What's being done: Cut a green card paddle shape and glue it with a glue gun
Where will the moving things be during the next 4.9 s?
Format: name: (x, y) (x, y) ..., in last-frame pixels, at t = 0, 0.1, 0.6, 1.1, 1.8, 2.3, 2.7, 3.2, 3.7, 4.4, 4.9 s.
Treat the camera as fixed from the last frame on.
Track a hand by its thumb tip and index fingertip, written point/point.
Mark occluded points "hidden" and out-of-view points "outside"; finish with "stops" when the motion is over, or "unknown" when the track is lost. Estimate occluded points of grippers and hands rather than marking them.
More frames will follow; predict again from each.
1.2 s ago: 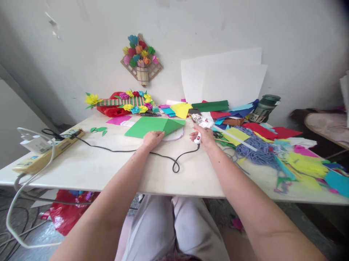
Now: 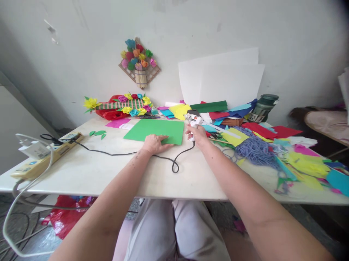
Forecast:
left hand: (172, 145)/(166, 137) (172, 143)/(167, 137) (171, 138)/(167, 141) (180, 135)/(177, 129) (181, 135)/(179, 129) (181, 136)/(180, 130) (180, 136)/(180, 128) (168, 128)/(167, 127) (175, 132)/(178, 125) stops

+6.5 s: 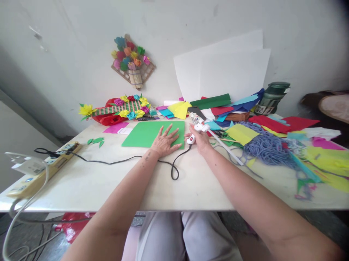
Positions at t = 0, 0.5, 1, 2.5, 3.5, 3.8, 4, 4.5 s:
left hand: (181, 145)/(181, 136) (180, 144)/(180, 139) (181, 145)/(180, 140) (184, 141)/(183, 133) (185, 143)/(181, 131) (186, 149)/(181, 133) (189, 148)/(184, 136) (191, 137)/(182, 131)

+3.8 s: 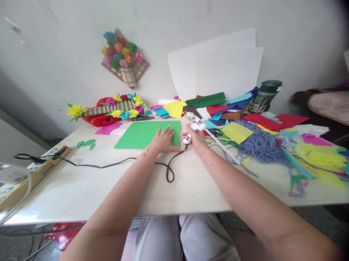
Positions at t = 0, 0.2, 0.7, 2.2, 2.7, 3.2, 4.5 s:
left hand: (182, 149)/(176, 133) (185, 149)/(180, 137) (187, 136)/(178, 131) (172, 135)/(172, 136) (171, 134)/(167, 135) (166, 151)/(166, 136) (168, 139)/(165, 139)

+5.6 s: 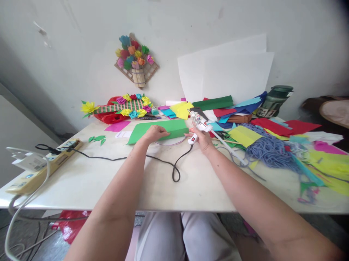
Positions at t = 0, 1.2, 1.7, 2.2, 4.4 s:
white hot glue gun: (200, 123) (202, 123) (200, 124) (202, 124) (195, 130)
left hand: (169, 134)/(163, 137) (169, 136)/(163, 140) (182, 135)/(177, 137) (180, 134)/(175, 138) (153, 137)/(146, 128)
right hand: (193, 127)/(192, 124) (195, 125)/(195, 127) (193, 125)/(192, 126) (194, 125)/(193, 128) (187, 134)/(187, 136)

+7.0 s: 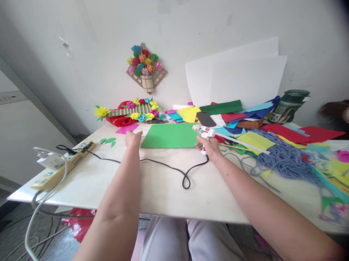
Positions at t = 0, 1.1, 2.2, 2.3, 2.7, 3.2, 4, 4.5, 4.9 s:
green card sheet: (170, 136) (165, 138) (164, 140) (165, 140) (164, 138) stops
white hot glue gun: (204, 133) (200, 131) (210, 128) (212, 128) (209, 129) (201, 137) (196, 137) stops
right hand: (197, 136)/(197, 141) (194, 136)/(193, 136) (203, 131)/(203, 131) (203, 132)/(204, 134) (202, 134)/(203, 137) (194, 145)/(197, 144) (190, 146)/(193, 145) stops

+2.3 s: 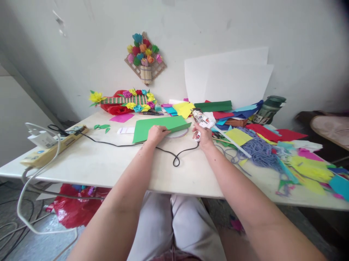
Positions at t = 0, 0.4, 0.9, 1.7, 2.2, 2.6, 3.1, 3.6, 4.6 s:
white hot glue gun: (202, 121) (200, 122) (192, 128) (187, 128) (189, 126) (187, 127) (186, 127) (186, 127) (194, 126)
left hand: (169, 132)/(167, 132) (163, 133)/(161, 132) (162, 131)/(160, 131) stops
right hand: (195, 125)/(195, 126) (193, 126)/(194, 129) (185, 135)/(188, 135) (182, 136)/(184, 136) (183, 135)/(185, 137) (181, 135)/(184, 136) (179, 135)/(182, 135) (180, 134)/(184, 135) (187, 133)/(191, 133)

